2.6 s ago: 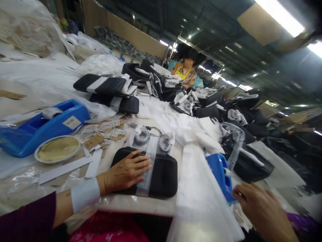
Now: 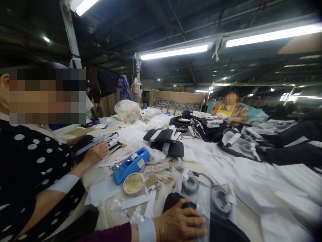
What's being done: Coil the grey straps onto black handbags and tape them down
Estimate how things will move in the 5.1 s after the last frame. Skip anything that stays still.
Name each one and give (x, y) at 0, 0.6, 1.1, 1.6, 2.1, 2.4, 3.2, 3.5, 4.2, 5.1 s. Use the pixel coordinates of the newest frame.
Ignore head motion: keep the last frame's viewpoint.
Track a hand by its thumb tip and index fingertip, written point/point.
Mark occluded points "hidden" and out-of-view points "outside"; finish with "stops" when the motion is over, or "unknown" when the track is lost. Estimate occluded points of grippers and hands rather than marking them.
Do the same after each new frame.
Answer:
black handbag with coiled grey straps: (201, 222) (206, 234) (204, 232) (203, 230) (204, 232) (204, 233) (203, 231) (203, 232) (204, 232) (206, 236)
left hand: outside/(207, 235) (199, 241)/(213, 231) (199, 236)/(213, 230) (200, 235)/(211, 227) (201, 235)/(212, 228) (200, 235)/(211, 227) (200, 234)/(211, 227) (198, 234)/(211, 226) stops

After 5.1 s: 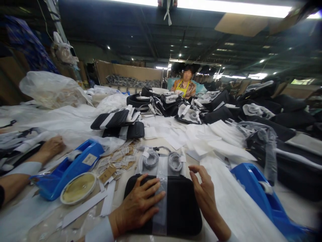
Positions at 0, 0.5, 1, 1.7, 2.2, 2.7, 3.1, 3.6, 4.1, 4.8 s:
black handbag with coiled grey straps: (162, 204) (162, 201) (163, 202) (159, 204) (161, 197) stops
brown hang tag with string: hidden hidden hidden hidden hidden (117, 158) (109, 162) (105, 139) (111, 164) (150, 194)
left hand: (154, 208)/(165, 195) (155, 205)/(166, 194) (153, 203)/(161, 195) (138, 178)/(137, 171) (103, 164)/(107, 161) (111, 164)/(113, 164) (112, 152)/(111, 151) (101, 126)/(100, 121) (118, 134)/(118, 128) (131, 159)/(130, 162)
right hand: (192, 172)/(189, 170) (203, 167)/(202, 155) (183, 181)/(193, 168) (184, 181)/(187, 170) (183, 182)/(198, 159) (125, 218)/(116, 203) (132, 208)/(123, 197) (141, 152)/(150, 127) (104, 145)/(98, 147) (136, 176)/(137, 178)

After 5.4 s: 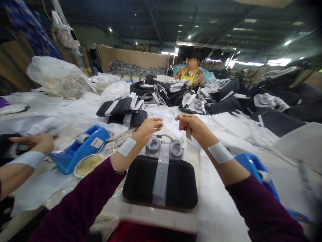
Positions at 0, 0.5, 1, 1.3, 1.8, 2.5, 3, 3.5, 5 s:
brown hang tag with string: (189, 132) (176, 135) hidden hidden hidden (176, 131) (173, 127) (170, 133) (184, 126)
left hand: (164, 124)/(164, 123) (173, 141)/(170, 139) (165, 141)/(169, 140) (168, 140)/(170, 139) (170, 137)/(173, 136) (166, 133)/(165, 128) (165, 133)/(164, 129) (163, 131)/(161, 126) (168, 143)/(175, 142)
right hand: (176, 116)/(177, 120) (170, 136)/(172, 136) (172, 141)/(169, 142) (174, 141)/(171, 142) (172, 129)/(173, 132) (177, 133)/(171, 129) (173, 131)/(171, 132) (172, 135)/(173, 135) (182, 124)/(179, 126)

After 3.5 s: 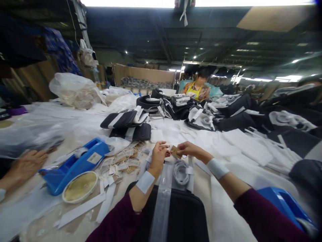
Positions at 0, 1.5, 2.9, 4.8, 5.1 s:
black handbag with coiled grey straps: (163, 215) (163, 215) (163, 215) (163, 235) (172, 237)
brown hang tag with string: (175, 152) (191, 146) hidden hidden (192, 159)
left hand: (167, 150)/(166, 143) (173, 164)/(180, 164) unknown
right hand: (177, 155)/(179, 155) (190, 144)/(186, 147) outside/(260, 202) (193, 213)/(199, 185) (213, 218)/(213, 197)

